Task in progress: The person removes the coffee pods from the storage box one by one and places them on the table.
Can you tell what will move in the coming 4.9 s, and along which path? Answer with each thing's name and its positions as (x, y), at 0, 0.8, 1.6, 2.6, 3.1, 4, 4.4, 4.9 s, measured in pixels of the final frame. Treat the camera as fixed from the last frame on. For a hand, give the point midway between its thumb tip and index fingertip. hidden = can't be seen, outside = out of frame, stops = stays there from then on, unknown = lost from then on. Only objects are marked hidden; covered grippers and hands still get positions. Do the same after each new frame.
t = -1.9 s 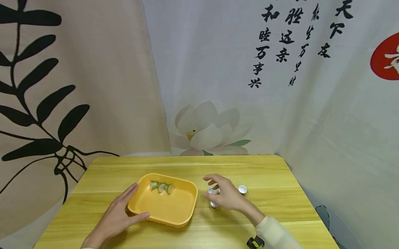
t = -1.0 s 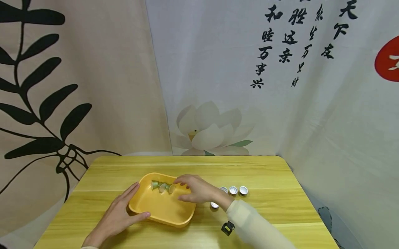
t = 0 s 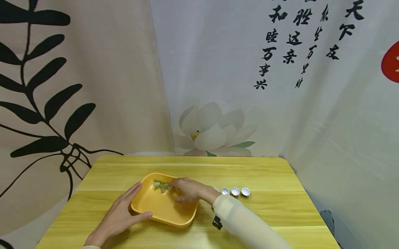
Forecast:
green coffee pod: (173, 190) (170, 198) (172, 204) (178, 197) (188, 194) (211, 190) (219, 192) (231, 196)
right hand: (168, 193) (167, 199) (168, 206) (173, 198) (182, 193) (204, 188) (211, 194) (224, 197)

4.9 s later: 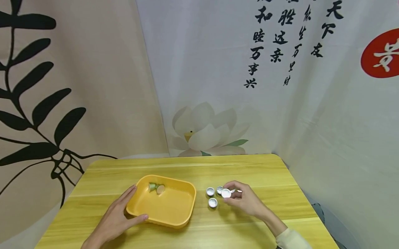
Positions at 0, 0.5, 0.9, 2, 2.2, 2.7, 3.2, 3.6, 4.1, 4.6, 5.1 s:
green coffee pod: (226, 194) (226, 201) (226, 202) stops
right hand: (219, 195) (220, 203) (220, 205) (218, 203) (217, 203) (218, 204) (222, 205) (226, 199) (215, 191) (199, 187) (178, 186)

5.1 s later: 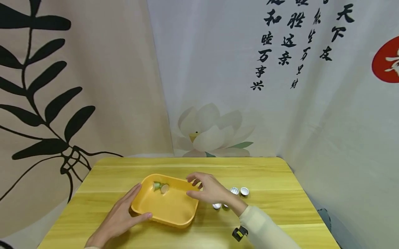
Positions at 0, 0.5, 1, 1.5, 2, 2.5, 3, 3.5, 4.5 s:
green coffee pod: (165, 188) (165, 188) (165, 188) (165, 189) (166, 192) (168, 194) (169, 199) (171, 194) (182, 188)
right hand: (183, 185) (168, 186) (162, 191) (160, 192) (158, 193) (164, 198) (164, 201) (165, 196) (174, 189)

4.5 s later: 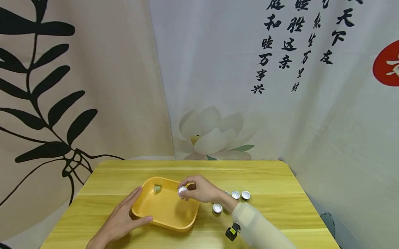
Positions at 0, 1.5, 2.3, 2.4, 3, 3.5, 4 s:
green coffee pod: (183, 192) (216, 190) (237, 195) (239, 196) (242, 200) (242, 203) (241, 205)
right hand: (175, 192) (208, 191) (231, 195) (233, 196) (236, 200) (236, 204) (235, 206)

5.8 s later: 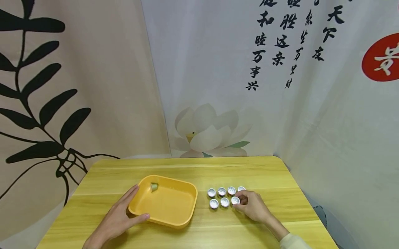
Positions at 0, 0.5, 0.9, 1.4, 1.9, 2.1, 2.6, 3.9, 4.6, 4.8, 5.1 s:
right hand: (230, 202) (230, 203) (232, 204) (234, 196) (218, 190) (209, 189) (186, 186) (152, 189) (149, 190) (147, 191) (147, 194)

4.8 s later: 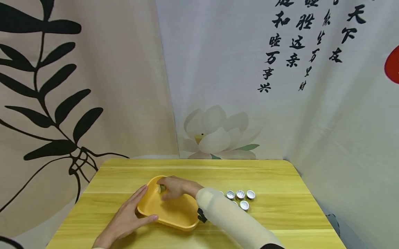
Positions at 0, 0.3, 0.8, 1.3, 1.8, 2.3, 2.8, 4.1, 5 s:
green coffee pod: (161, 189) (162, 191) (163, 196) (164, 201) (165, 202) (169, 198) (178, 194) (229, 192) (257, 200)
right hand: (155, 191) (156, 194) (158, 198) (159, 203) (160, 203) (165, 199) (173, 196) (224, 194) (251, 201)

